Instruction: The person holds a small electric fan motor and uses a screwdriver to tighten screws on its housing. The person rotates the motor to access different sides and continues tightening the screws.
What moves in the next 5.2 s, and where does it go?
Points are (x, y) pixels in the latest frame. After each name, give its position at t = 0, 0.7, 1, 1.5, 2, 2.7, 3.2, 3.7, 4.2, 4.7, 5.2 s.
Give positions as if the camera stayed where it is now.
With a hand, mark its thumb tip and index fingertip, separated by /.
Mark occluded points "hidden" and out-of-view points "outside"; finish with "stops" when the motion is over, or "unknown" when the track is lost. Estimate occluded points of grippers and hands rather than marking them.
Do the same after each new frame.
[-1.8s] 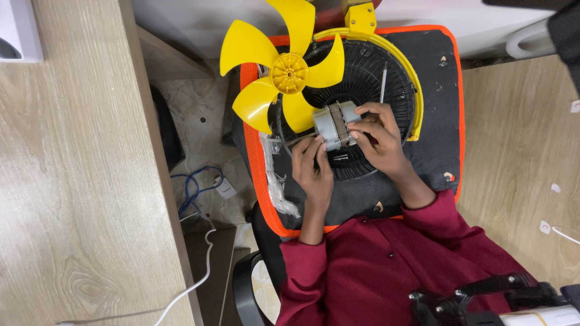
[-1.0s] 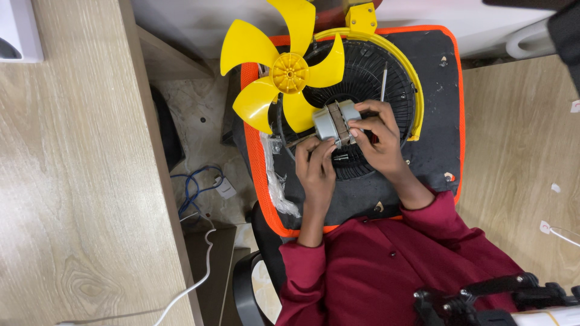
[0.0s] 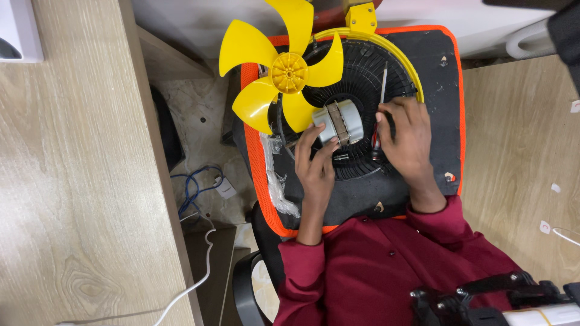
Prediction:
silver electric fan motor: (337, 124) (338, 123) (338, 122) (337, 121) (336, 116) (335, 117) (340, 115) stops
screwdriver with red and black handle: (380, 113) (415, 91) (388, 100) (392, 84) (409, 104) (403, 102) (374, 123) (372, 126) (410, 97) stops
left hand: (332, 146)/(335, 139) (334, 145)/(336, 139) (333, 143)/(335, 137) (332, 139)/(334, 134) (327, 131)/(330, 122) (324, 132)/(328, 123) (331, 131)/(334, 120) (331, 127)/(333, 118) (332, 123)/(332, 115) stops
right hand: (376, 119)/(380, 107) (403, 102)/(408, 76) (397, 119)/(387, 84) (400, 114)/(408, 83) (462, 88)/(456, 80) (454, 93)/(457, 66) (403, 107)/(416, 89) (395, 114)/(406, 93) (461, 89)/(467, 76) stops

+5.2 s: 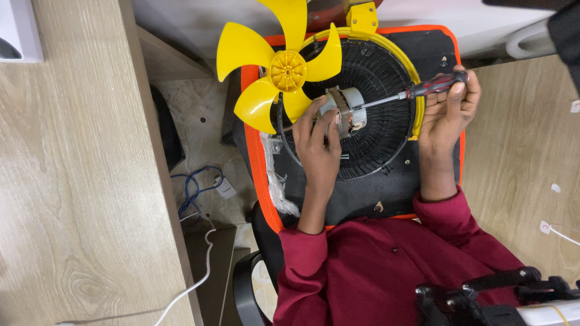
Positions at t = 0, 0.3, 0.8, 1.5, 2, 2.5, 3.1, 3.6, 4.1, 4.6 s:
right hand: (461, 86)/(469, 72) (462, 87)/(470, 73) (461, 87)/(469, 73) (464, 86)/(468, 70) (452, 88)/(470, 66) (450, 88)/(464, 67) (449, 85)/(462, 70) (439, 91)/(460, 72) (446, 86)/(460, 73) (445, 91)/(458, 74)

